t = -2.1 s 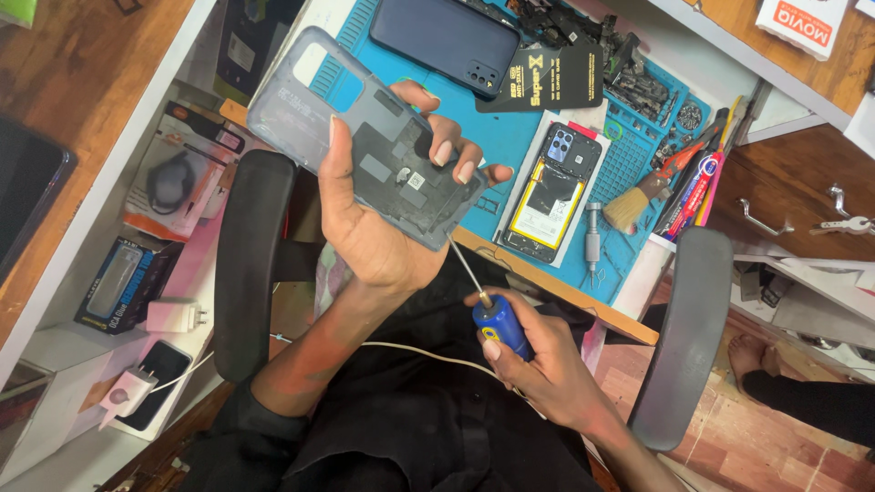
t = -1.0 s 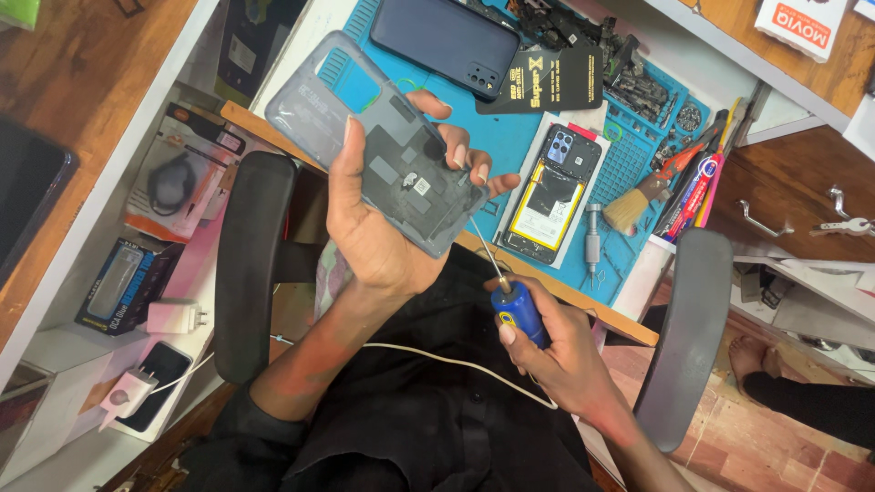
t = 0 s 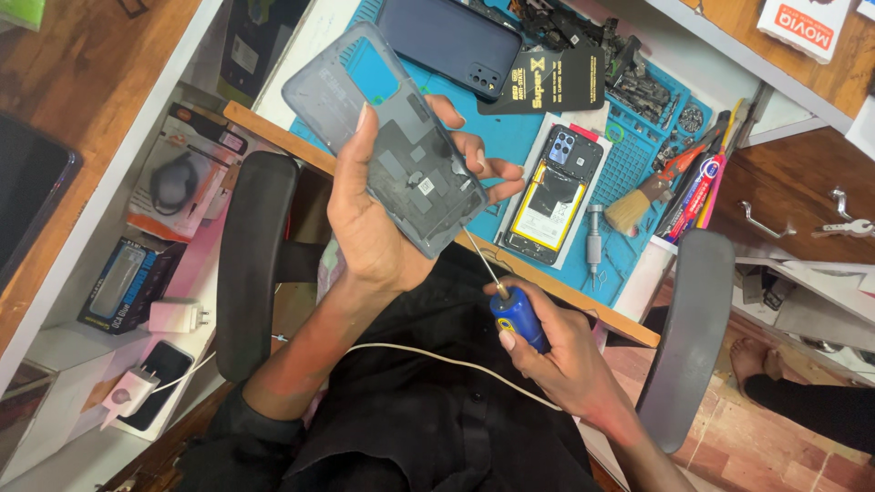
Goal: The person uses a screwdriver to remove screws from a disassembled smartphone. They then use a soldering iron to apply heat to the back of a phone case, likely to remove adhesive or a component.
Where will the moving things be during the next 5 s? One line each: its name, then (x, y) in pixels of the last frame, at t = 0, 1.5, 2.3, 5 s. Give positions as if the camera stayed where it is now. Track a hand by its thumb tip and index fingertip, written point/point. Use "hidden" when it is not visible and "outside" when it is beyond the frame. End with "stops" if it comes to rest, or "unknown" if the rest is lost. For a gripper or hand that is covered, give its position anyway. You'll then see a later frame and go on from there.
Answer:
purple phone back cover with grey inside: (386, 141) (462, 186) (479, 151) (455, 195)
blue corded tool with thin metal tip: (518, 321) (571, 294) (598, 272) hidden
left hand: (354, 112)/(450, 130) (412, 146)/(489, 135) (515, 210)/(436, 134) (469, 209)/(439, 172)
right hand: (501, 336)/(491, 291) (501, 292)/(563, 256) (560, 253)/(608, 222) outside

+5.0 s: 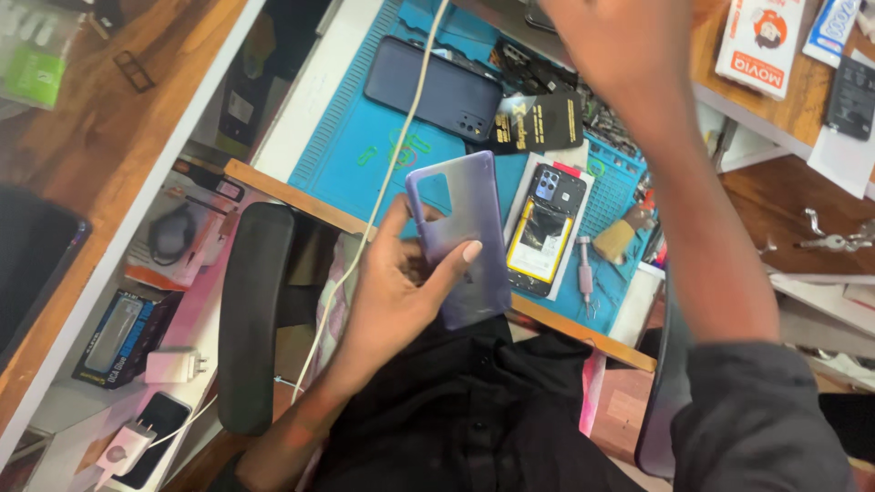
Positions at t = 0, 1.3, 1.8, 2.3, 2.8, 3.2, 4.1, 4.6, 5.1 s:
purple phone back cover with grey inside: (459, 239) (546, 342) (481, 273) (486, 277) (477, 264) (473, 261) (531, 328) (509, 356) (509, 340)
red and blue glue tube: (684, 232) (684, 232) (684, 232) (684, 232) (684, 232) (684, 232) (553, 271) (545, 318) (537, 295)
white and orange MOVIQ box: (760, 48) (760, 48) (760, 48) (773, 75) (768, 75) (780, 90) stops
left hand: (473, 251)/(442, 219) (555, 327)/(601, 315) (483, 246)/(522, 241) (490, 249)/(529, 255) (472, 238)/(513, 234) (473, 235)/(511, 232) (542, 303)/(562, 287) (517, 324)/(540, 337) (510, 312)/(549, 298)
right hand: (569, 16)/(573, 3) (577, 173)/(581, 163) (816, 129)/(826, 119) (742, 87)/(790, 54) (777, 93)/(791, 78) (706, 193)/(721, 200) (573, 251)/(568, 255) (681, 228)/(658, 233) (598, 242)/(584, 236)

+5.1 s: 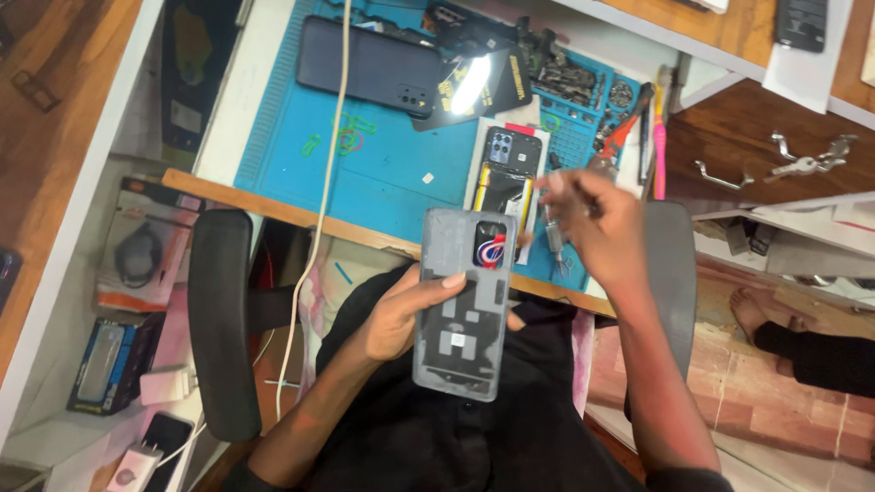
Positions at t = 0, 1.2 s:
purple phone back cover with grey inside: (465, 303) (412, 247)
red and blue glue tube: (488, 254) (685, 215)
left hand: (458, 274)/(503, 256) (312, 190)/(416, 131)
right hand: (552, 193)/(541, 189) (738, 244)/(703, 210)

